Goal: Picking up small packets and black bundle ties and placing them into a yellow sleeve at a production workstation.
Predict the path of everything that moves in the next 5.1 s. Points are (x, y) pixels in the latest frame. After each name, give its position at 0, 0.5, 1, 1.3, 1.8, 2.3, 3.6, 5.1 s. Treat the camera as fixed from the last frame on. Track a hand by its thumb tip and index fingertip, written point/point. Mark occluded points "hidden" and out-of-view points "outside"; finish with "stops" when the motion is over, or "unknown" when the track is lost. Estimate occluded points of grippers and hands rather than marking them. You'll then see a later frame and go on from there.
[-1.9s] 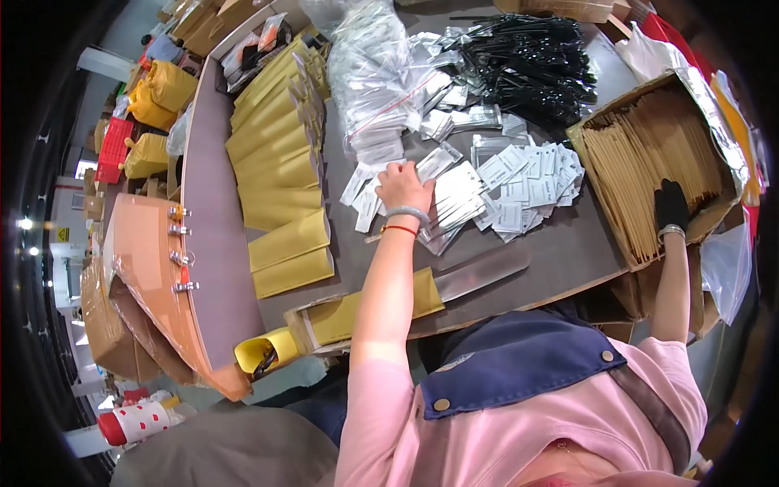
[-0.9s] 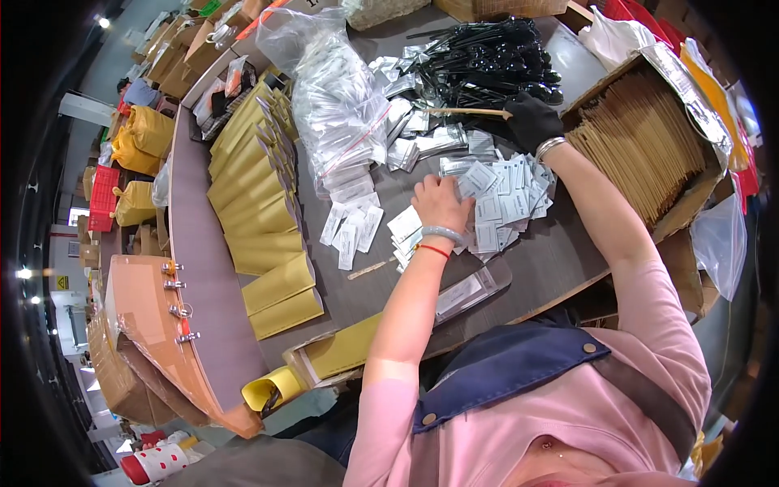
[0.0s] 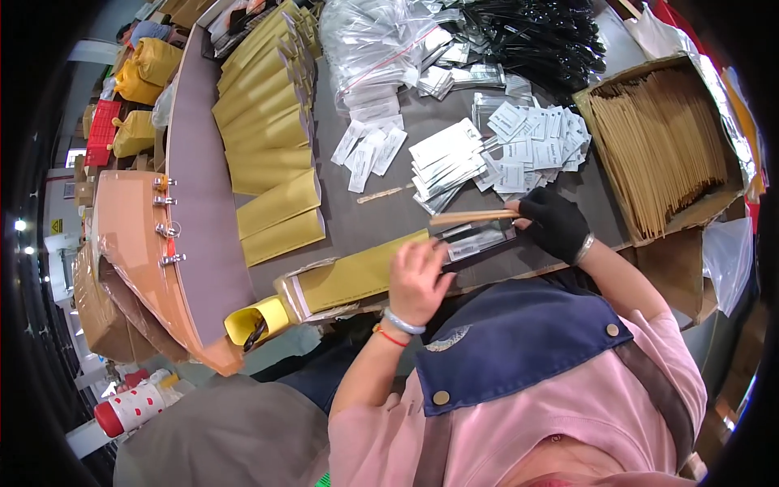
metal guide scoop: (487, 239) (487, 239) (490, 231) (509, 214) (502, 227) (451, 244) (485, 231) (485, 231)
yellow paper sleeve: (363, 270) (391, 264) (386, 265) (277, 203) stops
pair of wooden chopsticks: (475, 217) (489, 234) hidden hidden hidden hidden hidden hidden
pair of wooden chopsticks: hidden hidden hidden hidden hidden hidden (631, 76) (478, 224)
small silver-white packets: hidden hidden hidden hidden hidden hidden (438, 141) (468, 242)
left hand: (449, 278)/(444, 246) (462, 264)/(457, 221) (451, 258)/(469, 239) (366, 234)/(353, 207) (439, 248)/(389, 220) (430, 230)/(395, 201) (435, 157)/(421, 139) (458, 282)/(462, 252)
right hand: (521, 224)/(512, 206) (517, 227)/(513, 216) (506, 249)/(499, 210) (526, 235)/(526, 192) (519, 247)/(512, 204) (456, 261)/(443, 223) (650, 120)/(647, 106) (513, 234)/(509, 204)

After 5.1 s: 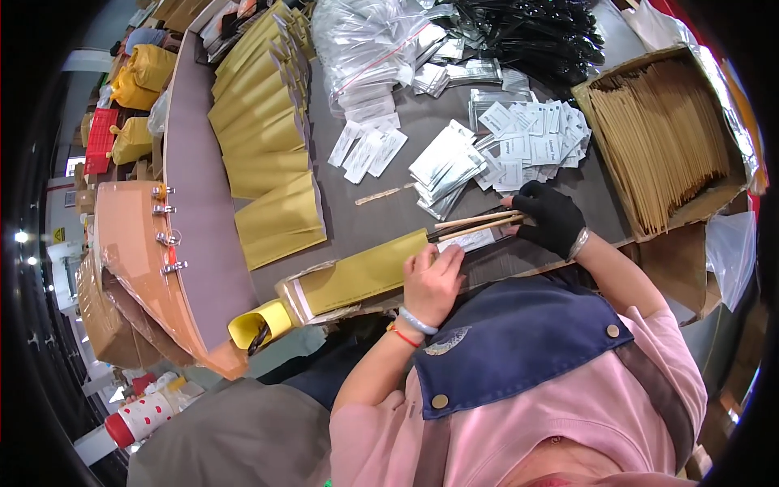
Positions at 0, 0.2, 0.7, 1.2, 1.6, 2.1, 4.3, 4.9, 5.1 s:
metal guide scoop: (489, 235) (489, 235) (489, 235) (507, 201) (494, 227) (453, 243) (506, 226) stops
yellow paper sleeve: (363, 272) (361, 279) (393, 265) (311, 232) (286, 244) stops
pair of wooden chopsticks: hidden hidden hidden hidden hidden hidden (561, 36) (628, 98) (512, 192)
black bundle tie: (456, 231) (467, 221) (476, 222) hidden hidden hidden hidden hidden hidden
black bundle tie: hidden hidden hidden hidden hidden hidden hidden (563, 131) (478, 220)
small silver-white packets: hidden hidden hidden hidden hidden hidden (521, 116) (484, 232) (480, 239)
left hand: (459, 281)/(461, 252) (437, 273)/(422, 235) (465, 257)/(465, 215) (375, 233)/(383, 215) (435, 248)/(389, 222) (407, 200)/(382, 181) (506, 130)/(496, 114) (470, 266)/(473, 239) (466, 279)/(472, 250)
right hand: (513, 232)/(508, 202) (521, 231)/(506, 212) (484, 242)/(482, 231) (526, 230)/(530, 184) (517, 243)/(515, 199) (481, 236)/(475, 200) (592, 64)/(594, 49) (602, 133)/(598, 116) (528, 219)/(526, 203)

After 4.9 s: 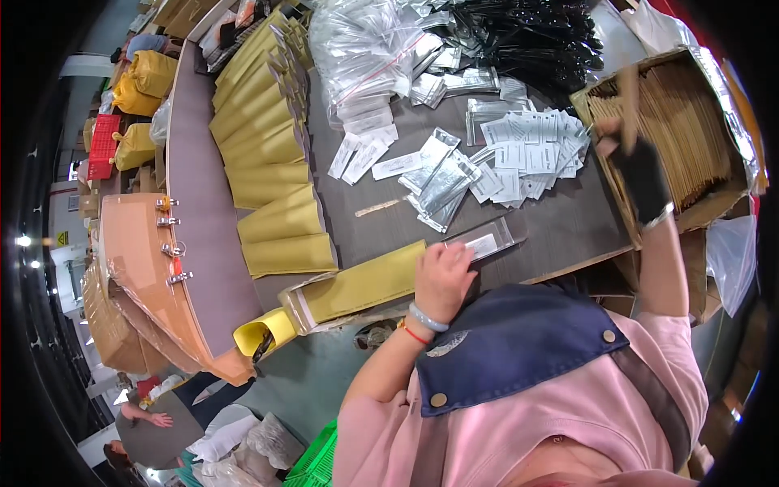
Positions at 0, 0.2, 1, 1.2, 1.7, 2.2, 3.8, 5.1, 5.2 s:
metal guide scoop: (509, 231) (509, 231) (509, 231) (477, 250) (502, 232) (460, 258) (505, 234) stops
yellow paper sleeve: (364, 281) (364, 281) (395, 271) (390, 271) (276, 221) stops
pair of wooden chopsticks: (629, 107) (512, 203) hidden hidden hidden hidden hidden hidden hidden
pair of wooden chopsticks: hidden hidden hidden hidden hidden hidden (653, 91) outside outside
black bundle tie: (562, 141) (478, 231) (477, 235) hidden hidden hidden hidden hidden hidden
left hand: (470, 277)/(472, 251) (466, 289)/(472, 261) (468, 267)/(465, 226) (465, 266)/(474, 235) (404, 247)/(369, 220) (442, 259)/(389, 234) (494, 183)/(487, 160) (467, 269)/(466, 255) (467, 269)/(467, 257)
right hand: (602, 143)/(598, 126) (527, 230)/(526, 213) (480, 253)/(477, 240) (495, 255)/(497, 218) (526, 246)/(529, 202) (475, 275)/(468, 235) (654, 123)/(656, 109) (532, 29)/(544, 15) (524, 30)/(537, 17)

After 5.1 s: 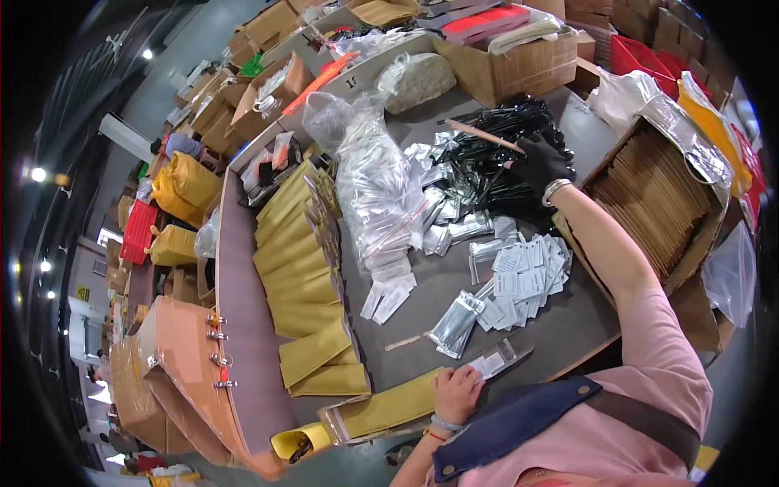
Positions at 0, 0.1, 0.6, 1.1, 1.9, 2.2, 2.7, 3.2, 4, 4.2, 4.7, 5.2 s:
pair of wooden chopsticks: (484, 135) (481, 147) (468, 149) (515, 206) (486, 347) (489, 354) (473, 376) (474, 376) (496, 368) (496, 368) (494, 368) (486, 377)
black bundle tie: hidden hidden hidden (509, 218) (471, 359) (476, 348) (468, 363) (468, 364) hidden hidden hidden hidden
left hand: (480, 386)/(478, 375) (480, 386)/(479, 376) (481, 386)/(479, 376) (483, 386)/(481, 373) (466, 392)/(458, 378) (457, 392)/(438, 362) (462, 394)/(447, 370) (465, 394)/(458, 367) (468, 396)/(470, 364) (468, 397)/(474, 368) (472, 392)/(472, 366) (471, 394)/(477, 371)
right hand: (509, 168)/(517, 149) (503, 171)/(511, 154) (492, 166)/(505, 156) (541, 242)/(544, 220) (521, 343)/(515, 328) (520, 342)/(514, 336) (494, 372)/(485, 360) (487, 370)/(476, 362) (474, 256)/(455, 231) (500, 345)/(495, 328) (514, 361)/(515, 352) (500, 373)/(497, 364)

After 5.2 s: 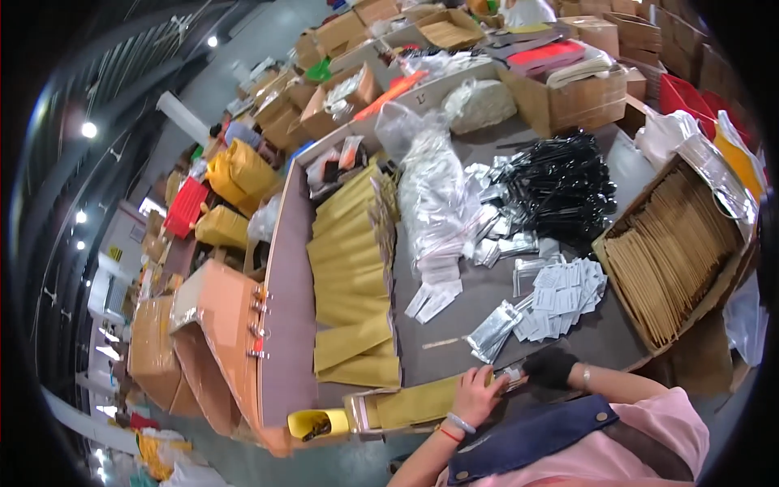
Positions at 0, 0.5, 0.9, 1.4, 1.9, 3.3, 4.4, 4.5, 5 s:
metal guide scoop: (515, 374) (515, 374) (515, 374) (514, 385) (521, 381) (539, 350) (525, 359) (527, 358) (495, 379)
yellow paper sleeve: (424, 401) (425, 397) (432, 393) (438, 393) (435, 386) (349, 343) (357, 329) stops
left hand: (497, 399)/(508, 375) (500, 395)/(508, 368) (503, 391)/(512, 359) (509, 394)/(527, 374) (519, 373)/(536, 363) (389, 352)/(394, 348) (486, 383)/(453, 364) (486, 383)/(452, 364) (478, 371)/(453, 346)
right hand: (527, 383)/(525, 374) (529, 377)/(534, 369) (513, 380)/(514, 365) (532, 385)/(530, 357) (542, 374)/(540, 342) (571, 355)/(576, 320) (557, 370)/(553, 339) (555, 372)/(552, 339) (512, 393)/(507, 363)

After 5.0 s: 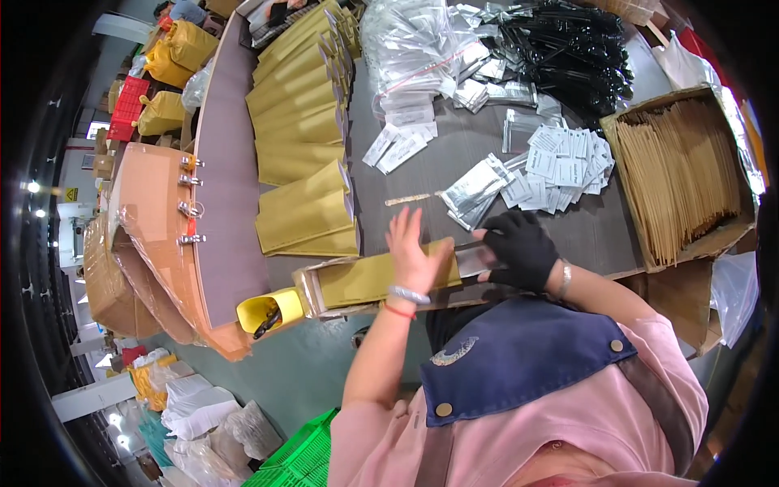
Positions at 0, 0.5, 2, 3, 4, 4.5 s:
metal guide scoop: (475, 259) (520, 244) (520, 244) (520, 244) (520, 244) (503, 250)
yellow paper sleeve: (375, 276) (375, 276) (375, 276) (375, 276) (406, 271) (407, 272)
pair of wooden chopsticks: hidden hidden (574, 49) (619, 52) (495, 258) hidden
black bundle tie: hidden hidden hidden (592, 85) (492, 241) hidden
left hand: (446, 243)/(415, 211) (410, 174)/(396, 151) (502, 221)/(501, 197) (486, 271)/(494, 232) (478, 276)/(475, 235) (475, 275)/(494, 249)
right hand: (488, 277)/(483, 237) (658, 196)/(668, 185) (600, 91)/(605, 69) (634, 96)/(647, 90) (513, 261)/(506, 252) (508, 269)/(509, 233)

